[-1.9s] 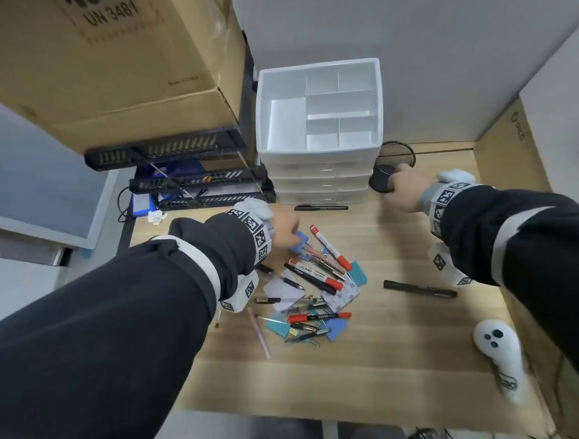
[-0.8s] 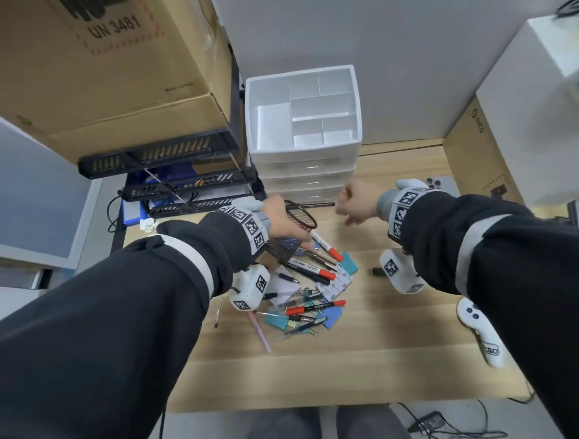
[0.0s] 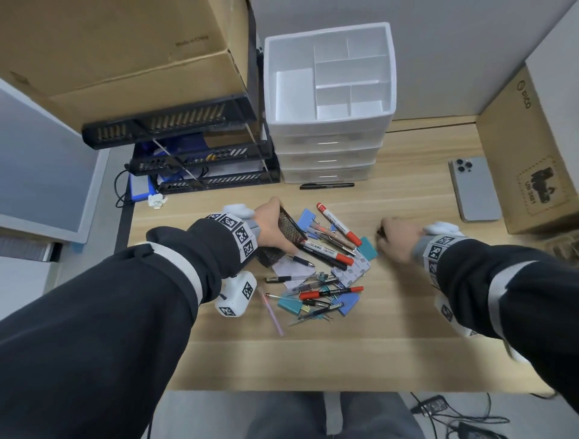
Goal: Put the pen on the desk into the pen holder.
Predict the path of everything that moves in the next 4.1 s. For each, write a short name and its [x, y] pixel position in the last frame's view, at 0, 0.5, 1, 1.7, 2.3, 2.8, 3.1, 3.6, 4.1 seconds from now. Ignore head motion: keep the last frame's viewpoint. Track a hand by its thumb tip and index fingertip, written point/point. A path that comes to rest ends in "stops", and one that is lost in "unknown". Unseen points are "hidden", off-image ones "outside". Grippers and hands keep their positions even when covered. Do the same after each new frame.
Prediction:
black mesh pen holder: [282, 235] [258, 227] [260, 225] [264, 232] [273, 235] [274, 245] [272, 236] [263, 243] [259, 249]
thick black marker: [382, 233] [300, 175] [286, 163] [281, 179] [272, 159] [273, 214] [256, 253] [245, 258] [234, 262]
slim black pen: [327, 186] [327, 186] [324, 199] [323, 208] hidden hidden hidden hidden hidden
white marker with red cap: [338, 224] [338, 224] [338, 224] [320, 211] [294, 188] [301, 186] [295, 217] [280, 231] [277, 235]
white marker with red cap: [327, 253] [327, 253] [327, 253] [327, 253] [327, 253] [327, 253] [327, 253] [327, 253] [318, 242]
left hand: [302, 255]/[282, 216] [274, 244]/[256, 210] [276, 241]/[259, 206] [275, 253]/[263, 211] [285, 258]/[277, 212] [280, 271]/[279, 224] [283, 261]/[277, 212] [270, 269]/[266, 222] [272, 276]/[264, 227]
right hand: [383, 238]/[385, 234] [337, 200]/[330, 195] [326, 205]/[333, 204] [321, 215]/[332, 215] [287, 168]/[288, 179] [292, 183]/[296, 195] [285, 220]/[289, 220] [333, 245]/[337, 232] [332, 251]/[332, 241]

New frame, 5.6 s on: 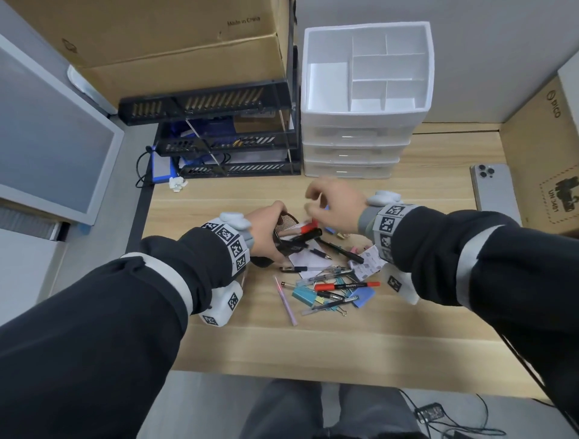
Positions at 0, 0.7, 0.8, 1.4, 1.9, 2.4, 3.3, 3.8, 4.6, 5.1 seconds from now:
black mesh pen holder: [280, 235] [261, 237] [257, 236] [231, 234] [216, 242] [236, 231] [234, 233] [232, 243] [232, 245] [233, 248]
thick black marker: [304, 237] [283, 236] [279, 235] [254, 230] [240, 236] [259, 227] [260, 229] [258, 239] [257, 240] [259, 243]
white marker with red cap: [294, 231] [277, 226] [273, 225] [245, 220] [231, 228] [249, 219] hidden hidden hidden hidden
white marker with red cap: [300, 229] [279, 229] [275, 227] [247, 224] [233, 231] [252, 221] [251, 225] [248, 235] [248, 237] [249, 240]
long black pen: [341, 251] [319, 229] [314, 226] [291, 230] [274, 234] [264, 189] hidden hidden hidden hidden
clear pen with black grip: [318, 253] [318, 253] [318, 253] [294, 222] [277, 225] [267, 161] [248, 208] [245, 220] stops
pale blue pen: hidden hidden hidden [278, 244] [270, 230] [269, 156] [249, 216] [246, 226] [246, 228] [248, 231]
gel pen with black cap: [301, 269] [301, 269] [301, 269] [301, 269] [301, 269] [301, 269] [301, 269] [301, 269] [294, 266] [286, 253]
left hand: [289, 265]/[284, 215] [268, 261]/[261, 215] [263, 260]/[257, 214] [241, 256]/[230, 212] [227, 264]/[215, 225] [244, 255]/[234, 214] [247, 258]/[236, 213] [242, 264]/[233, 226] [241, 269]/[232, 227] [241, 272]/[234, 230]
right hand: [308, 205]/[308, 201] [331, 240]/[337, 245] [325, 231]/[330, 239] [299, 236]/[306, 240] [282, 251]/[293, 243] [257, 171]/[259, 182] [261, 187]/[260, 187] [306, 290]/[307, 263] [305, 278]/[310, 271] [294, 255]/[298, 262]

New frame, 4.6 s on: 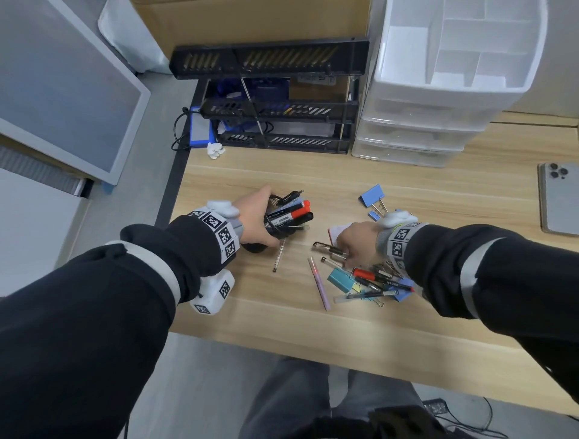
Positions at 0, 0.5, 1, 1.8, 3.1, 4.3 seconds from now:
black mesh pen holder: [273, 221] [274, 224] [270, 228] [279, 222] [244, 243] [232, 249]
thick black marker: [300, 219] [301, 222] [297, 226] [307, 219] [267, 235] [256, 241]
gel pen with black cap: [331, 250] [325, 235] [318, 253] [346, 204] hidden hidden
clear gel pen: [340, 267] [340, 267] [319, 257] [343, 150] hidden hidden
pink pen: [319, 283] [319, 283] [319, 283] [319, 283] [319, 283] [297, 254]
left hand: [282, 247]/[274, 202] [281, 250]/[275, 205] [279, 253]/[273, 210] [290, 247]/[281, 200] [259, 269]/[244, 219] [246, 272]/[229, 225]
right hand: [345, 264]/[350, 257] [336, 239]/[339, 246] [331, 266]/[341, 263] [333, 159]/[334, 179] [310, 236]/[319, 246] [284, 231]/[293, 234]

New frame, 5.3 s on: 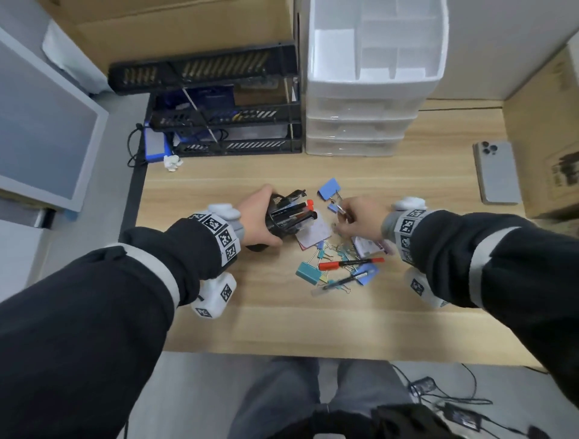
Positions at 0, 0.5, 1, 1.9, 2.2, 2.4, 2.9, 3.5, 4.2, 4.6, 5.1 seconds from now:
black mesh pen holder: [275, 220] [271, 227] [267, 229] [281, 233] [276, 228] [274, 226] [269, 230] [271, 234] [270, 233] [271, 233] [283, 223]
thick black marker: [301, 219] [296, 226] [289, 222] hidden hidden hidden hidden hidden hidden hidden hidden
thin clear pen with black grip: [342, 212] [341, 210] [340, 209] [295, 169] hidden hidden hidden hidden hidden hidden hidden
pink pen: hidden hidden [361, 216] [295, 199] [291, 209] [289, 215] [285, 229] [288, 230] hidden hidden hidden
red and black marker: [351, 262] [334, 265] [332, 191] [287, 173] [278, 185] [276, 200] [265, 212] [267, 214] [270, 213] [270, 211] [278, 199]
dark gel pen with clear cap: [344, 281] [344, 281] [344, 281] [344, 281] [344, 281] [344, 281] [344, 281] [331, 286] [307, 220] [283, 213] hidden
left hand: [285, 245]/[276, 201] [282, 253]/[271, 206] [279, 251]/[269, 200] [294, 253]/[284, 211] [292, 244]/[282, 202] [289, 245]/[278, 202] [280, 254]/[266, 211] [283, 255]/[268, 213] [283, 256]/[269, 212] [283, 257]/[270, 213] [298, 244]/[283, 202]
right hand: [336, 227]/[347, 225] [345, 264]/[350, 261] [324, 183]/[331, 188] [276, 165]/[292, 161] [269, 194]/[276, 170] [277, 195]/[277, 175] [337, 256]/[338, 243] [346, 283]/[348, 278] [315, 204]/[320, 206] [286, 212]/[289, 195] [290, 185]/[295, 164]

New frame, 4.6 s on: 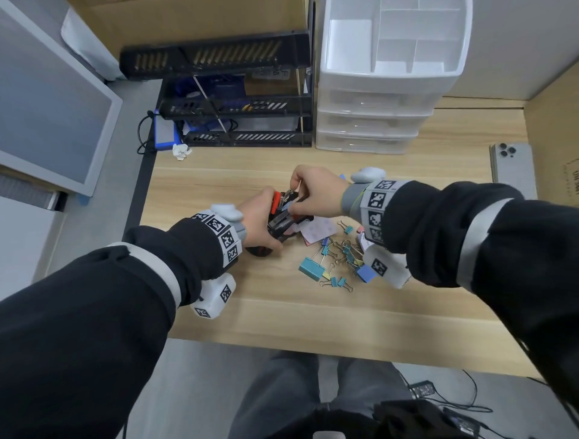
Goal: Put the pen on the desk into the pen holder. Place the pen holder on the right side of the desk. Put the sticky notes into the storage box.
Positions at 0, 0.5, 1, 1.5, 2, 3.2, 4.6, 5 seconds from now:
black mesh pen holder: [274, 226] [287, 218] [328, 196] [398, 177] [450, 125] [437, 117] stops
red and black marker: [275, 205] [284, 192] [324, 169] [406, 140] [465, 92] [450, 89] stops
pale pink sticky note pad: [318, 229] [318, 229] [318, 229] [318, 229] [318, 229] [318, 224] [330, 204] [338, 180]
sticky note pad with printed back: [364, 241] [364, 241] [364, 241] [364, 241] [364, 241] [364, 241] [351, 216] [356, 188]
large blue binder clip: [338, 182] [338, 182] [347, 176] [353, 172] [358, 169] [338, 185] stops
left hand: [285, 252]/[275, 207] [301, 239]/[288, 196] [342, 216]/[331, 170] [405, 201]/[402, 136] [354, 184]/[348, 170] [322, 229]/[308, 202] [327, 199]/[338, 197] [335, 178]/[345, 175]
right hand: [290, 206]/[294, 189] [295, 179]/[302, 158] [333, 192]/[340, 182] [397, 186]/[402, 174] [435, 133]/[466, 112] [379, 225]/[379, 213] [363, 212]/[358, 194] [359, 172]/[357, 168]

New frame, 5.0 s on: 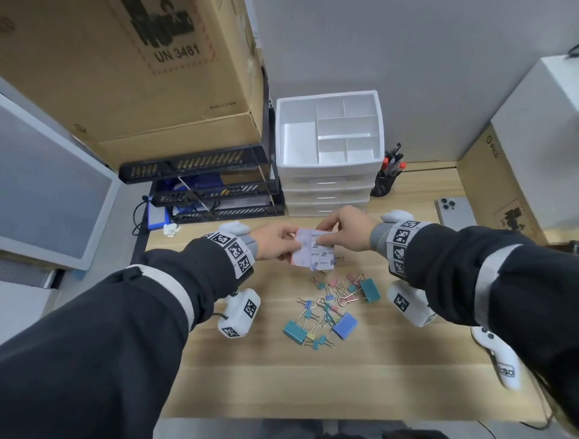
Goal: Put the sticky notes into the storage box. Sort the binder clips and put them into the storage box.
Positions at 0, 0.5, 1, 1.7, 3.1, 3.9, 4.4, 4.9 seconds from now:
pale pink sticky note pad: [302, 247] [294, 142] [294, 137] [290, 131] [294, 135] stops
sticky note pad with printed back: [318, 252] [306, 145] [300, 134] [297, 129] [302, 131] stops
large teal binder clip: [370, 291] [370, 291] [370, 291] [370, 291] [356, 290] hidden hidden hidden
large blue binder clip: [345, 325] [345, 325] [345, 325] [345, 325] [345, 325] [340, 323] [335, 303] [361, 291]
left hand: [298, 246]/[307, 242] [290, 179]/[284, 171] [280, 173]/[281, 172] [282, 177]/[280, 174] [307, 337]/[292, 323] unknown
right hand: [316, 240]/[316, 237] [311, 130]/[310, 135] [306, 114]/[301, 105] [306, 136]/[308, 132] [365, 302]/[357, 287] [336, 329]/[343, 312] [340, 337]/[345, 313] [351, 285]/[356, 286]

